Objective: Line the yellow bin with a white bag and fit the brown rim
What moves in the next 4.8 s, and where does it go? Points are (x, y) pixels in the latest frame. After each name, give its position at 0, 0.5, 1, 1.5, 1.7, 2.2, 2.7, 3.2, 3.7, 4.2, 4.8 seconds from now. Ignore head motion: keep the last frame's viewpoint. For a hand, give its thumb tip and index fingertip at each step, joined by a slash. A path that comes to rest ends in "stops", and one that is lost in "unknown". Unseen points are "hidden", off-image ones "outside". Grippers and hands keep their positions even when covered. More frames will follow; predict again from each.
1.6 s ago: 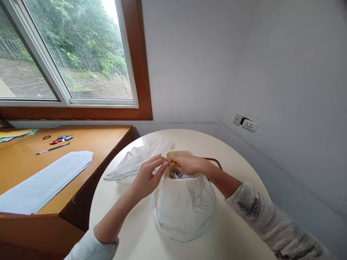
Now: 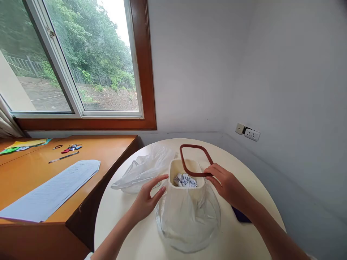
brown plastic rim: (196, 160) (188, 170) (185, 168) (180, 176) (178, 182) (182, 167) (186, 174) (183, 164) (187, 170) stops
left hand: (165, 188)/(170, 176) (165, 186)/(171, 176) (167, 178)/(170, 172) (162, 166)/(164, 159) (164, 163)/(167, 156) (169, 168)/(166, 156) (172, 168)/(171, 156) (167, 165)/(171, 158) (173, 175)/(177, 173) (175, 179)/(171, 168) (178, 185)/(181, 175)
right hand: (209, 176)/(203, 176) (200, 185)/(195, 184) (194, 186)/(190, 185) (198, 195)/(190, 195) (201, 198)/(194, 198) (205, 179)/(208, 160) (205, 165)/(202, 153) (202, 170)/(204, 154) (206, 168)/(204, 158) (203, 169)/(201, 161) (204, 170)/(200, 162)

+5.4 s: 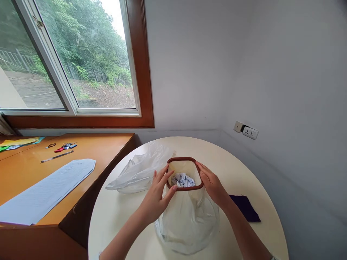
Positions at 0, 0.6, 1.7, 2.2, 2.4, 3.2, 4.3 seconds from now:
brown plastic rim: (184, 173) (185, 174) (185, 175) (184, 163) (183, 155) (175, 143) (175, 144)
small yellow bin: (184, 189) (184, 189) (184, 189) (184, 175) (183, 167) (176, 155) (174, 157)
white plastic bag with crumpled paper: (187, 210) (187, 210) (187, 210) (186, 185) (184, 177) (177, 163) (174, 163)
purple folded cloth: (245, 208) (245, 208) (239, 207) (239, 206) (239, 206) (169, 196) (160, 188)
left hand: (175, 186)/(176, 171) (165, 181)/(174, 169) (164, 189)/(177, 183) (199, 180)/(193, 180) (198, 164)/(192, 166) (185, 147)/(181, 150) (163, 255)/(171, 220)
right hand: (201, 171)/(196, 161) (202, 170)/(198, 160) (241, 209)/(233, 204) (241, 210)/(234, 204) (241, 209)/(233, 203) (163, 211)/(161, 196) (201, 251)/(193, 217)

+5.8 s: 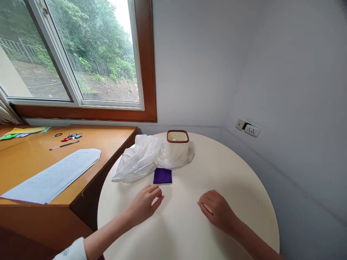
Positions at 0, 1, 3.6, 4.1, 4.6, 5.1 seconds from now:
brown plastic rim: (178, 136) (180, 136) (187, 163) (185, 164) (228, 169) (233, 181)
small yellow bin: (177, 148) (179, 148) hidden hidden (188, 181) (188, 181)
white plastic bag with crumpled paper: (177, 154) (177, 154) hidden hidden (187, 193) (186, 194)
purple folded cloth: (163, 176) (162, 175) (159, 170) stops
left hand: (162, 196)/(161, 200) (168, 181)/(171, 181) unknown
right hand: (202, 202)/(202, 209) (188, 143)/(187, 144) (203, 176)/(198, 177) (204, 181)/(198, 179) (238, 185)/(235, 182) (244, 199)/(240, 194)

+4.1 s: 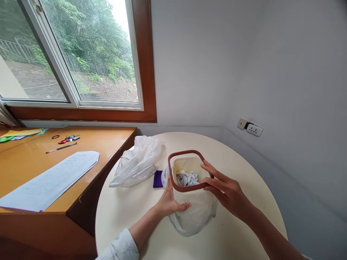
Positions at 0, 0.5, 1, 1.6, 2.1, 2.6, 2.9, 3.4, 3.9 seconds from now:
brown plastic rim: (189, 170) (233, 172) (239, 185) (244, 190) stops
white plastic bag with crumpled paper: hidden (191, 200) (189, 200) (190, 196) (192, 187) (193, 179) (190, 176) (192, 170) (193, 169)
right hand: (210, 187)/(203, 186) (243, 189)/(240, 185) (250, 203)/(246, 198) (219, 180)/(221, 187) (251, 181)/(242, 183) (250, 175)/(243, 170) (239, 171)/(231, 164) (237, 170)/(238, 154) (256, 159)/(262, 166)

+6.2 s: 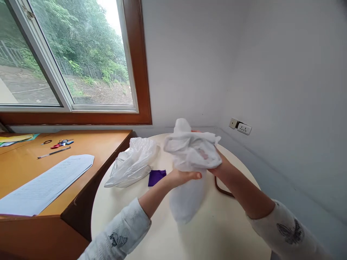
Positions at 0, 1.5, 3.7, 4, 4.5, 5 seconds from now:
white plastic bag with crumpled paper: (189, 173) (168, 217) (178, 211) (180, 204) (184, 192) (184, 194)
left hand: (204, 176)/(207, 155) (173, 206)/(194, 186) (186, 190)/(190, 190) (182, 174)/(185, 171) (183, 183)/(180, 180) unknown

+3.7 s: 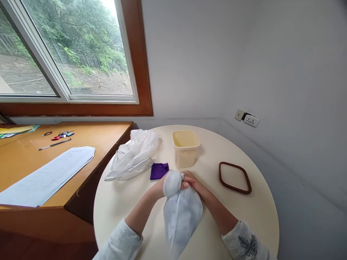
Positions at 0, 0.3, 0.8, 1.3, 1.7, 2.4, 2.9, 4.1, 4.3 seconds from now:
white plastic bag with crumpled paper: (182, 208) (184, 199) (187, 188) (188, 190) (187, 194) (187, 191) (185, 192) (184, 190) (185, 189)
left hand: (190, 187)/(195, 187) (186, 170)/(189, 165) (187, 177)/(183, 174) unknown

